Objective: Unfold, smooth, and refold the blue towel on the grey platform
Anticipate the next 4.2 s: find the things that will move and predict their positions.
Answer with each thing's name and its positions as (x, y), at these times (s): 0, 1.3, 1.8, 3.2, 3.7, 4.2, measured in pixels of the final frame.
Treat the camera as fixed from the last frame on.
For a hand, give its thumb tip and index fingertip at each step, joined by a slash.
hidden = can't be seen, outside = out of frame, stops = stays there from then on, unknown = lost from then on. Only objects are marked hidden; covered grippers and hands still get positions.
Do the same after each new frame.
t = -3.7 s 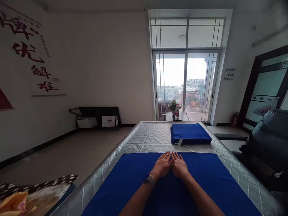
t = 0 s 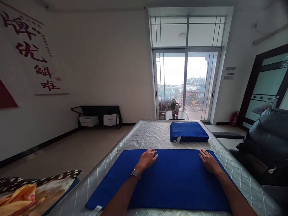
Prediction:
left hand: (157, 155)/(157, 153) (160, 155)/(160, 150) (129, 157)/(130, 151) (130, 154)/(128, 150) stops
right hand: (200, 156)/(200, 151) (181, 155)/(183, 149) (204, 155)/(206, 150) (165, 156)/(167, 150) (176, 156)/(178, 149) (188, 156)/(190, 150)

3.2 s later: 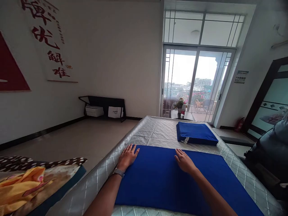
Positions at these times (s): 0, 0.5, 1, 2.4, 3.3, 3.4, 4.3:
left hand: (138, 150)/(136, 145) (138, 150)/(135, 145) (138, 149)/(137, 144) (177, 158)/(178, 152) (164, 154)/(165, 148) (160, 153)/(161, 147) (136, 150)/(136, 145)
right hand: (175, 157)/(176, 150) (185, 157)/(187, 151) (198, 159)/(199, 152) (178, 158)/(177, 151) (215, 163)/(211, 159) (217, 161)/(217, 156) unknown

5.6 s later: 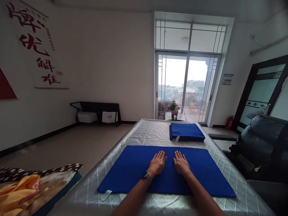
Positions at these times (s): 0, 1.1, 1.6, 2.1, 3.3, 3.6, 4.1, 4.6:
left hand: (164, 160)/(164, 153) (133, 162)/(132, 156) (169, 177)/(168, 166) (122, 178)/(128, 171) (122, 174)/(118, 165) (123, 174)/(119, 166) (121, 174)/(119, 166) (141, 162)/(142, 156)
right hand: (174, 159)/(175, 153) (204, 169)/(202, 160) (168, 177)/(169, 166) (200, 181)/(200, 170) (213, 183)/(210, 175) (213, 182)/(211, 172) (212, 181)/(211, 172) (198, 168)/(198, 160)

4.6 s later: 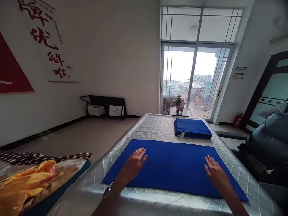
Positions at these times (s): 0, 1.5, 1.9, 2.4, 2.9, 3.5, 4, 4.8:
left hand: (147, 157)/(147, 150) (139, 144)/(139, 140) (137, 144)/(135, 139) (137, 144)/(135, 139) (143, 141)/(143, 136) (173, 148)/(173, 144) (168, 147)/(167, 142) (138, 143)/(137, 140)
right hand: (206, 167)/(205, 158) (209, 152)/(210, 147) stops

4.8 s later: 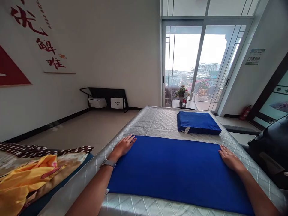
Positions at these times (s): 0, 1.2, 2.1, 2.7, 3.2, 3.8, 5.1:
left hand: (136, 140)/(135, 136) (177, 152)/(175, 144) (152, 142)/(151, 137) (135, 141)/(132, 135) (148, 141)/(147, 136) (178, 157)/(177, 148) (129, 154)/(128, 146)
right hand: (220, 152)/(220, 146) (175, 153)/(175, 144) (203, 149)/(204, 143) (220, 152)/(222, 146) (209, 150)/(209, 143) (177, 157)/(177, 148) (230, 171)/(229, 161)

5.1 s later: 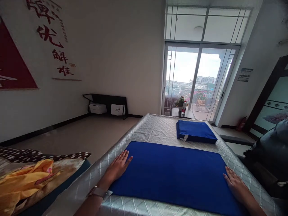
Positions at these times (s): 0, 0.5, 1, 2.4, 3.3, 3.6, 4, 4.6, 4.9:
left hand: (130, 159)/(129, 152) (132, 158)/(131, 151) (177, 181)/(178, 169) (119, 173)/(122, 160) (138, 166)/(136, 157) (174, 168)/(175, 160) (175, 170)/(174, 159) (152, 171)/(151, 158) (130, 165)/(127, 154)
right hand: (225, 178)/(224, 169) (227, 177)/(227, 167) (175, 179)/(175, 167) (233, 196)/(229, 185) (219, 183)/(217, 171) (177, 170)/(178, 160) (175, 170)/(176, 161) (197, 176)/(199, 165) (226, 182)/(226, 172)

